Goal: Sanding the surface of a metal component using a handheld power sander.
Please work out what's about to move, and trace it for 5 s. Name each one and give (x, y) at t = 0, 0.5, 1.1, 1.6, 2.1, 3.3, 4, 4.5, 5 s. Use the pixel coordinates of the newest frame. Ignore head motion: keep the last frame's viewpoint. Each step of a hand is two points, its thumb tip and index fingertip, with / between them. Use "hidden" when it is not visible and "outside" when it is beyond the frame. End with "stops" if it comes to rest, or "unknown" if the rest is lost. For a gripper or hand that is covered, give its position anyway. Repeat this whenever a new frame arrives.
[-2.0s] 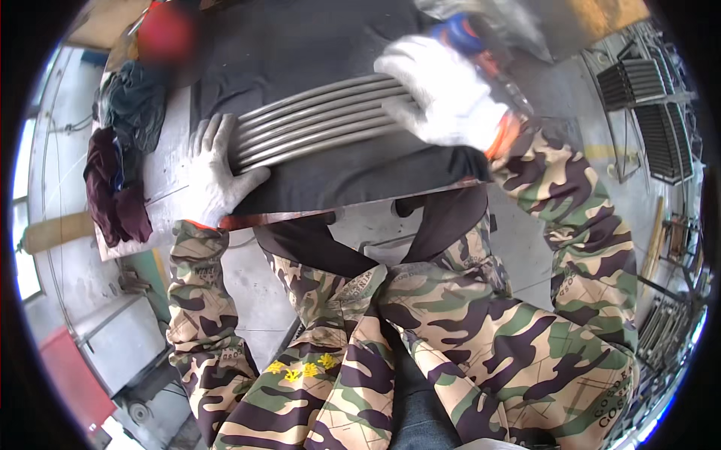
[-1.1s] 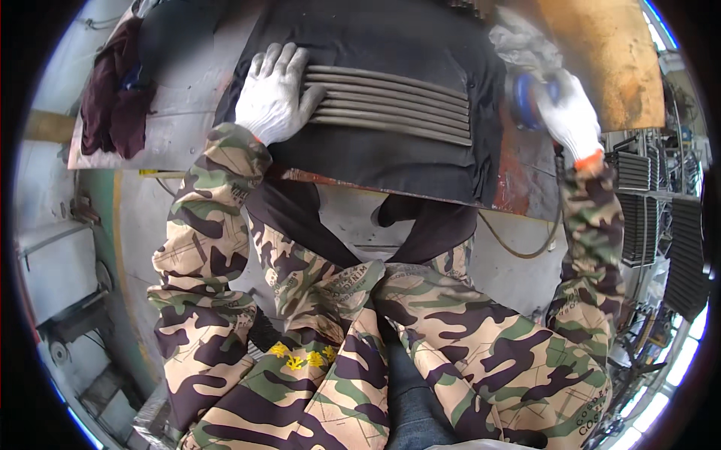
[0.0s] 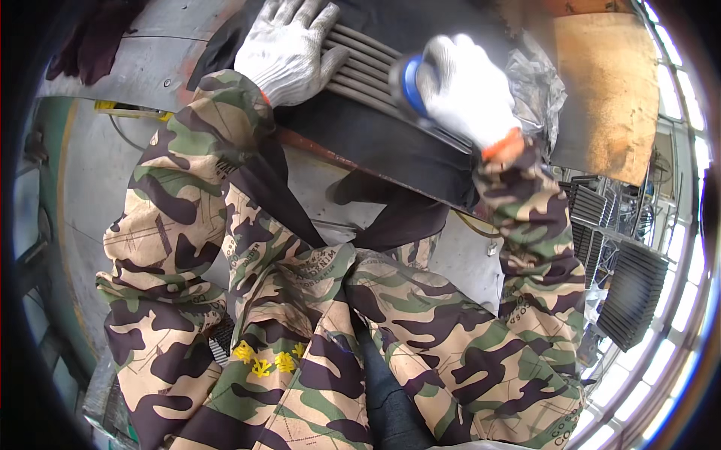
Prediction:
blue handheld power sander: (419, 87) (402, 75) (419, 63) (408, 76) (445, 80) (463, 98) (454, 88) (403, 93) (402, 56)
bunch of gray metal tubes: (381, 74) (375, 75) (392, 72) (380, 67) (405, 84) (381, 78) (386, 86) (364, 80) (369, 75)
left hand: (336, 45)/(327, 2) (328, 41)/(330, 2) (349, 22)/outside (340, 17)/outside (326, 19)/outside (310, 17)/outside (317, 33)/(312, 4) (322, 39)/(324, 4) (324, 25)/(331, 1)
right hand: (426, 67)/(433, 52) (408, 58)/(417, 47) (424, 39)/(435, 33) (412, 45)/(422, 37) (441, 51)/(450, 45) (473, 82)/(482, 78) (459, 79)/(468, 72) (415, 76)/(419, 62) (408, 39)/(417, 33)

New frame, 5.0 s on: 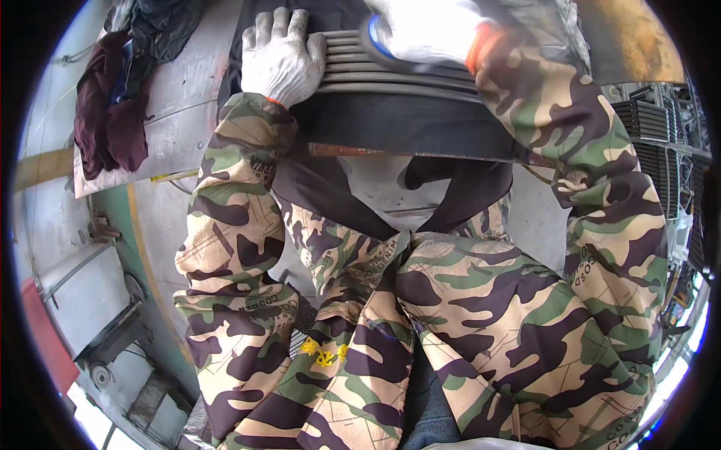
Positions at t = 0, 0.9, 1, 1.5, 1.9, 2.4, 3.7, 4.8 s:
blue handheld power sander: (388, 38) (427, 38) (431, 42) (469, 58) (470, 61) (424, 34) (398, 35) (373, 47)
bunch of gray metal tubes: (377, 64) (397, 56) (396, 55) (389, 52) (386, 57) (394, 60) (389, 65) (383, 73)
left hand: (312, 40)/(306, 16) (307, 25)/(310, 11) (305, 25)/(308, 12) (299, 22)/(299, 8) (299, 27)/(294, 11) (306, 22)/(306, 8) (321, 30)/(294, 5) (310, 37)/(284, 12)
right hand: (382, 21)/(390, 10) (427, 21)/(432, 12) (431, 21)/(437, 12) (472, 40)/(478, 30) (476, 46)/(482, 36) (423, 14)/(426, 1) (394, 11)/outside (364, 16)/(368, 2)

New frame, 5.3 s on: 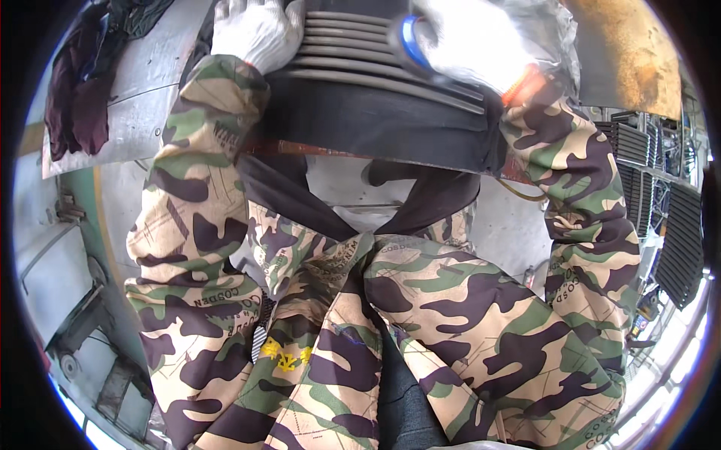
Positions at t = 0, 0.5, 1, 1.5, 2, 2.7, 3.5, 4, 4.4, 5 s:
blue handheld power sander: (417, 44) (414, 54) (437, 51) (408, 58) (400, 35) (356, 42) (453, 52) (462, 59) (413, 30) (365, 27)
bunch of gray metal tubes: (374, 51) (367, 60) (367, 65) (363, 64) (379, 60) (338, 56) (372, 44) (370, 45) (371, 57) (364, 61)
left hand: (291, 4)/outside (280, 17)/outside (278, 27)/(263, 5) (282, 26)/outside (298, 11)/outside (299, 1)/outside outside outside (288, 7)/outside (292, 6)/outside
right hand: (427, 19)/(432, 8) (421, 34)/(427, 24) (446, 33)/(453, 22) (415, 41)/(420, 26) (402, 13)/(409, 2) (360, 12)/(369, 1) (464, 34)/(470, 23) (473, 42)/(481, 33) (420, 11)/(427, 2) (375, 1)/outside

